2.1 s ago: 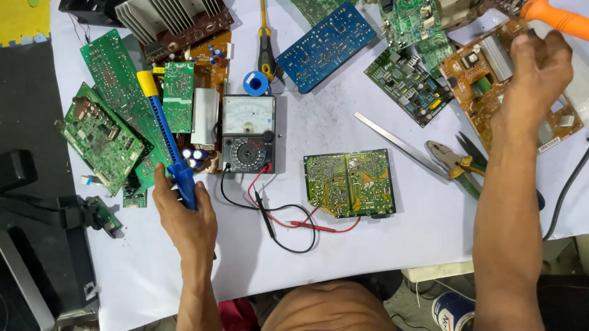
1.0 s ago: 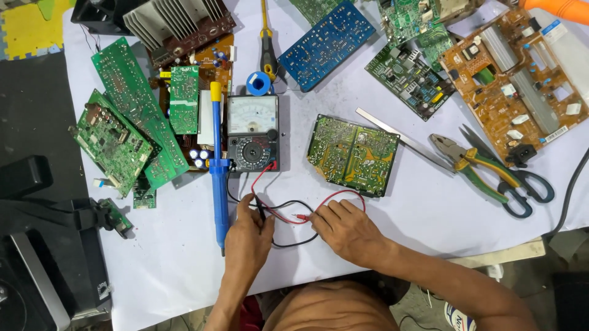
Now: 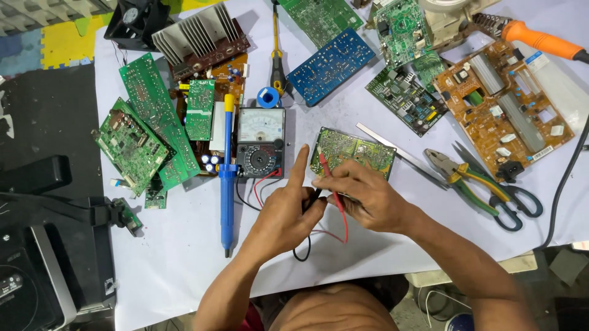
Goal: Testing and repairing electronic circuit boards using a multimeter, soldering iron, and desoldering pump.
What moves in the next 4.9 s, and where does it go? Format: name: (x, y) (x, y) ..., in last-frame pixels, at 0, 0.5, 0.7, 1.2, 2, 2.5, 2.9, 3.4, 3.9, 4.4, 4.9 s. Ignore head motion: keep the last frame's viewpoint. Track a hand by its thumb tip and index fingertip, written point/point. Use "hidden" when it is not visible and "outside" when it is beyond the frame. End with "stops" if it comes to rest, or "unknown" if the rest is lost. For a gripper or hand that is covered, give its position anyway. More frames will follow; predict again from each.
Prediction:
green and yellow circuit board: (353, 158) (353, 158) (353, 158) (342, 168) (334, 168) stops
red multimeter probe: (329, 174) (323, 180) (333, 174) (357, 146) (356, 149) (355, 152) (359, 155) (357, 153) (360, 151) (360, 152) (361, 147)
black multimeter probe: (313, 198) (314, 207) (317, 198) (294, 165) (299, 156) (306, 163) (309, 165) stops
left hand: (319, 209)/(305, 152) (327, 217)/(315, 158) (301, 194)/(312, 160) (309, 162)/(316, 161) (315, 151)/(315, 138) (319, 162)/(323, 150) (321, 163)/(325, 152) (321, 163)/(325, 154) (321, 161)/(324, 151) (323, 161)/(326, 154) (325, 162)/(328, 154)
right hand: (331, 196)/(318, 182) (323, 201)/(317, 188) (326, 187)/(323, 174) (346, 150)/(344, 141) (346, 150)/(340, 140) (342, 154)/(342, 143) (345, 158)/(343, 150) (343, 154)/(340, 147) (346, 151)/(344, 146) (347, 153)/(345, 149) (346, 148)/(345, 144)

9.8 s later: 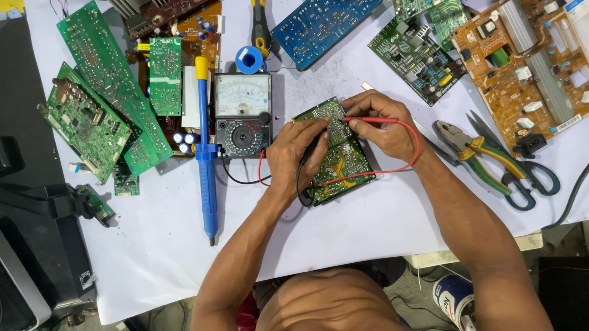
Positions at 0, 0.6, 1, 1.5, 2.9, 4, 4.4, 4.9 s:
left hand: (328, 132)/(330, 120) (330, 133)/(332, 125) (329, 130)/(332, 121) (329, 132)/(333, 123) (330, 129)/(332, 119) (332, 139)/(337, 132) stops

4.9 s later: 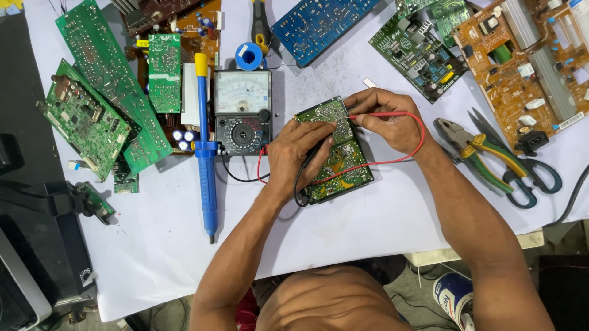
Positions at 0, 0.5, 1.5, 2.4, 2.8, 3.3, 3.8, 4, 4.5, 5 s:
left hand: (332, 136)/(338, 129) (333, 137)/(338, 129) (326, 136)/(327, 123) (327, 138)/(329, 127) stops

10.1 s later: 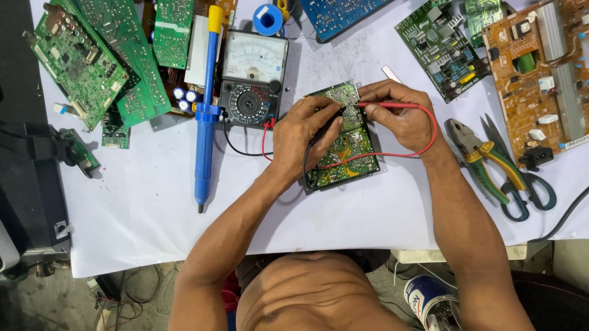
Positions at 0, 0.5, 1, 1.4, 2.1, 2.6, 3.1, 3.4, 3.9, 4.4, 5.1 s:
red multimeter probe: (386, 105) (385, 105) (377, 120) (381, 103) (388, 102) (390, 101) (390, 102) (388, 109) (389, 107) (390, 109) (388, 104)
right hand: (367, 108)/(365, 102) (367, 108)/(366, 101) (354, 116)/(349, 105) (363, 103)/(362, 93) (367, 110)/(369, 104) (369, 106)/(371, 100) (369, 109)/(370, 103) (368, 114)/(370, 105) (368, 113)/(370, 106) (370, 114)/(372, 106) (370, 108)/(368, 98)

